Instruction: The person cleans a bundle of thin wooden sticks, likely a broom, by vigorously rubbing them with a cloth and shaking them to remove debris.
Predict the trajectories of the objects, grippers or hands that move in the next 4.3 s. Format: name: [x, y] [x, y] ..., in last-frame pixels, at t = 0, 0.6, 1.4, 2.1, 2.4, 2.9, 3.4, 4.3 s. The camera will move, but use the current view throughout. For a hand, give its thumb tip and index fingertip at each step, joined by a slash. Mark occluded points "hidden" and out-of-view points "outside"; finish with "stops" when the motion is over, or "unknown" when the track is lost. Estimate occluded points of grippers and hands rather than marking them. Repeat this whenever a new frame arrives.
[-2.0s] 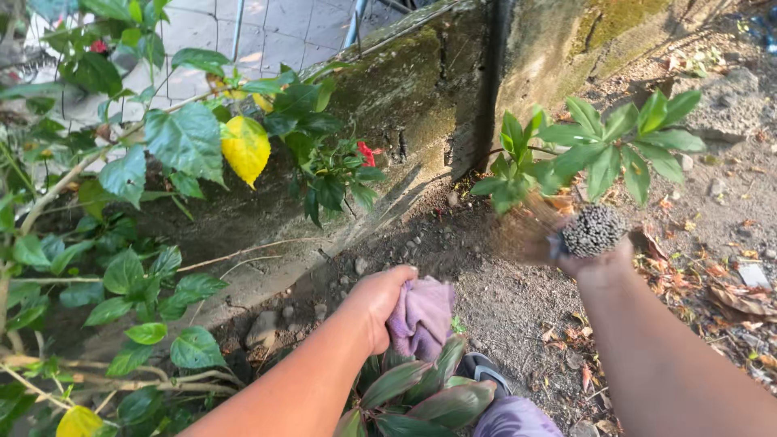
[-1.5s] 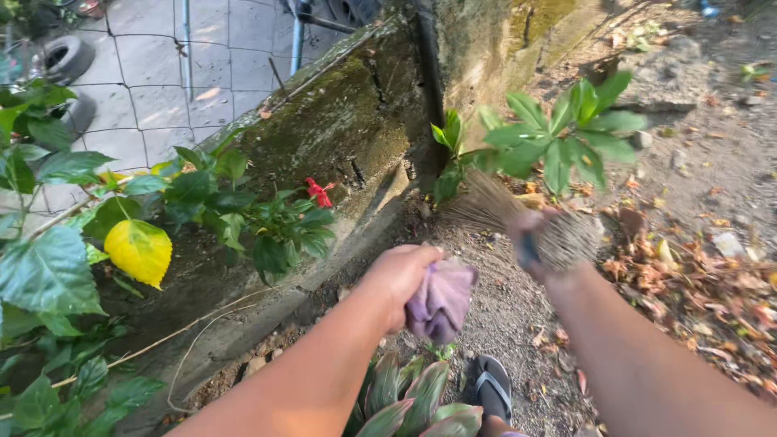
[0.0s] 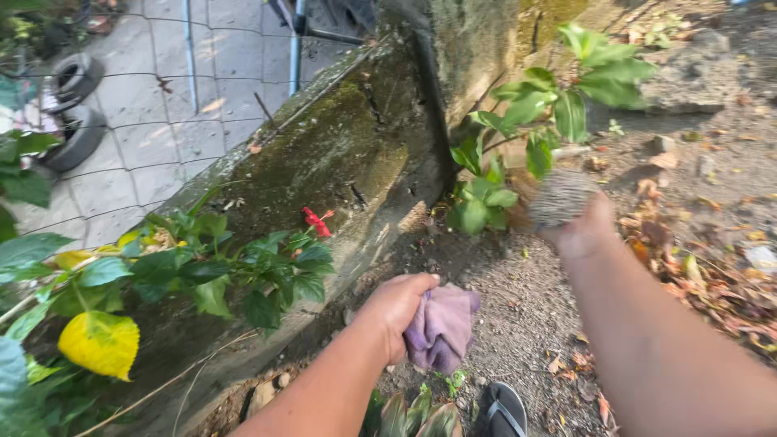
stick broom: [549, 200] [640, 319] outside [505, 394] [367, 357] outside [371, 381] [586, 413]
purple cloth: [441, 325] [437, 394] [443, 436] outside outside outside outside outside
left hand: [432, 277]/[441, 285] [443, 338]/[454, 353] [445, 379]/[458, 405] [373, 395]/[387, 416] [303, 404]/[318, 419] [293, 429]/outside [316, 419]/outside [599, 394]/outside
right hand: [583, 173]/[550, 163] [680, 301]/[645, 271] [633, 368]/[603, 332] [442, 356]/[420, 349] [371, 330]/[363, 340] [324, 433]/outside [363, 365]/[348, 379] [605, 373]/[570, 364]

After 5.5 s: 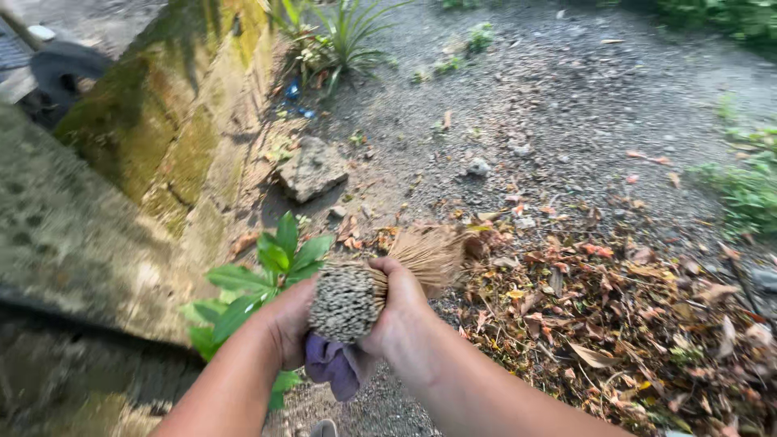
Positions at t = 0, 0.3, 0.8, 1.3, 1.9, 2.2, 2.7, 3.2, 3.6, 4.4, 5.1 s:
stick broom: [382, 277] [378, 271] [412, 270] [433, 284] [425, 300] [436, 294] [314, 253] [376, 274] [304, 269] [190, 203] [252, 201]
purple cloth: [336, 363] [328, 303] [365, 280] [384, 292] [376, 304] [360, 292] [265, 272] [287, 322] [269, 335] [168, 257] [189, 258]
left hand: [357, 271]/[374, 297] [363, 233]/[372, 254] [435, 255]/[426, 237] [457, 268]/[445, 254] [446, 278]/[442, 270] [404, 249]/[416, 258] [302, 204]/[314, 219] [296, 263]/[306, 277] [277, 259]/[301, 283] [159, 197]/[189, 218] [182, 206]/[200, 227]
right hand: [372, 258]/[350, 261] [364, 252]/[339, 244] [441, 252]/[411, 246] [456, 266]/[434, 255] [446, 283]/[422, 268] [422, 250]/[405, 250] [339, 221]/[319, 219] [392, 263]/[378, 268] [307, 245]/[291, 259] [201, 182]/[195, 189] [261, 187]/[253, 189]

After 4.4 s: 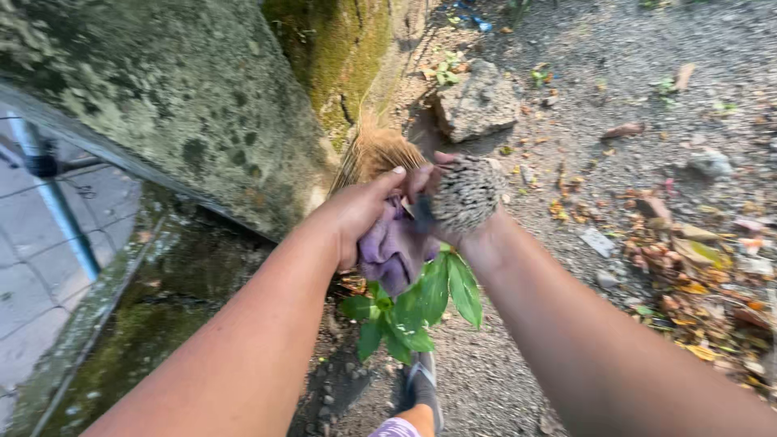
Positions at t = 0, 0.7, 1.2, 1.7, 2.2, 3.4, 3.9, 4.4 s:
stick broom: [425, 182] [479, 184] [520, 209] [574, 172] [728, 142] [667, 110] [635, 64] [704, 44]
purple cloth: [392, 249] [399, 242] [463, 252] [502, 236] [557, 177] [564, 150] [575, 101] [648, 52]
left hand: [400, 170]/[420, 201] [407, 176]/[414, 202] [501, 181]/[503, 215] [549, 159]/[562, 194] [614, 95]/[603, 146] [617, 81]/[608, 113] [632, 43]/[622, 76] [727, 21]/[714, 52]
right hand: [442, 155]/[440, 167] [495, 168]/[487, 170] [543, 193]/[535, 182] [584, 144]/[567, 146] [681, 100]/[643, 94] [632, 91]/[606, 89] [637, 60]/[628, 61] [705, 45]/[691, 42]

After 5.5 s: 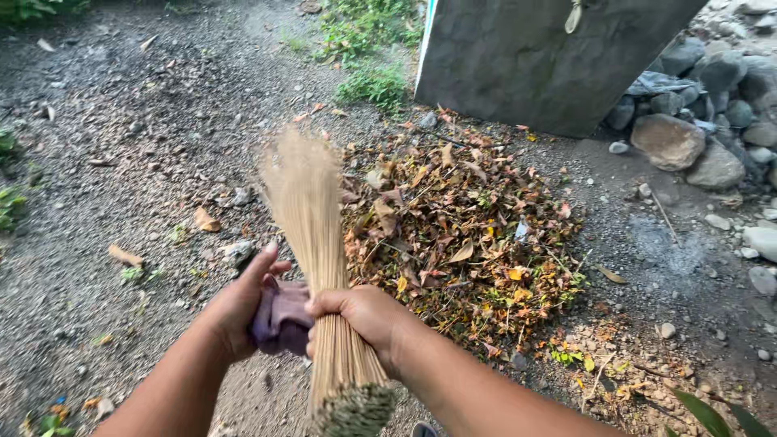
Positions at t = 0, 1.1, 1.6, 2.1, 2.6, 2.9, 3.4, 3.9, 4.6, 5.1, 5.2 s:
stick broom: [328, 279] [456, 223] [459, 216] [425, 181] [476, 166] [513, 131] [531, 134] [551, 109] [516, 127] [433, 142] [417, 145]
purple cloth: [284, 317] [454, 292] [444, 275] [415, 240] [461, 197] [503, 166] [531, 166] [536, 160] [504, 164] [419, 184] [405, 190]
left hand: [271, 243]/[300, 266] [475, 242]/[465, 242] [471, 229]/[455, 230] [443, 189]/[429, 197] [486, 160]/[478, 165] [530, 134]/[521, 144] [553, 136]/[543, 146] [569, 135]/[553, 141] [524, 128]/[511, 137] [430, 137]/[419, 140] [415, 146]/[403, 153]
right hand: [314, 302]/[310, 311] [484, 252]/[484, 269] [491, 207]/[487, 233] [453, 185]/[446, 213] [506, 195]/[500, 209] [525, 152]/[506, 173] [551, 165]/[543, 184] [568, 132]/[561, 160] [550, 163]/[520, 192] [490, 248]/[482, 247] [476, 252]/[467, 252]

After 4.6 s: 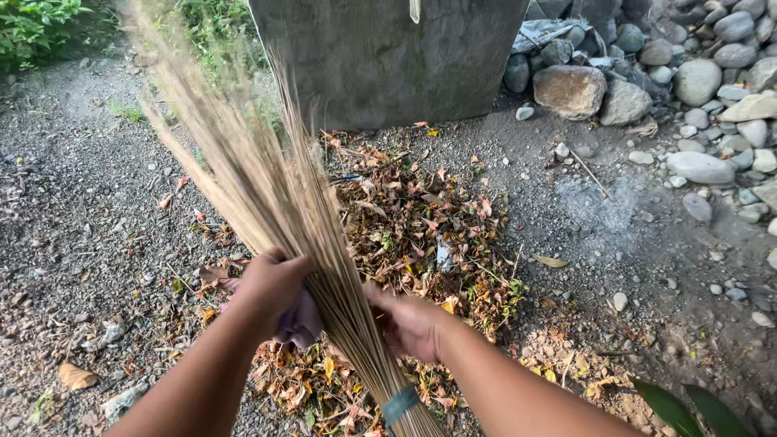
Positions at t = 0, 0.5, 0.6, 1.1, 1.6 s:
stick broom: [310, 249] [157, 358] [121, 384] outside outside
purple cloth: [299, 318] [166, 415] outside outside outside
left hand: [310, 259]/[306, 265] [148, 355]/[155, 340] [121, 383]/[132, 375] outside outside
right hand: [367, 284]/[356, 315] outside outside outside outside

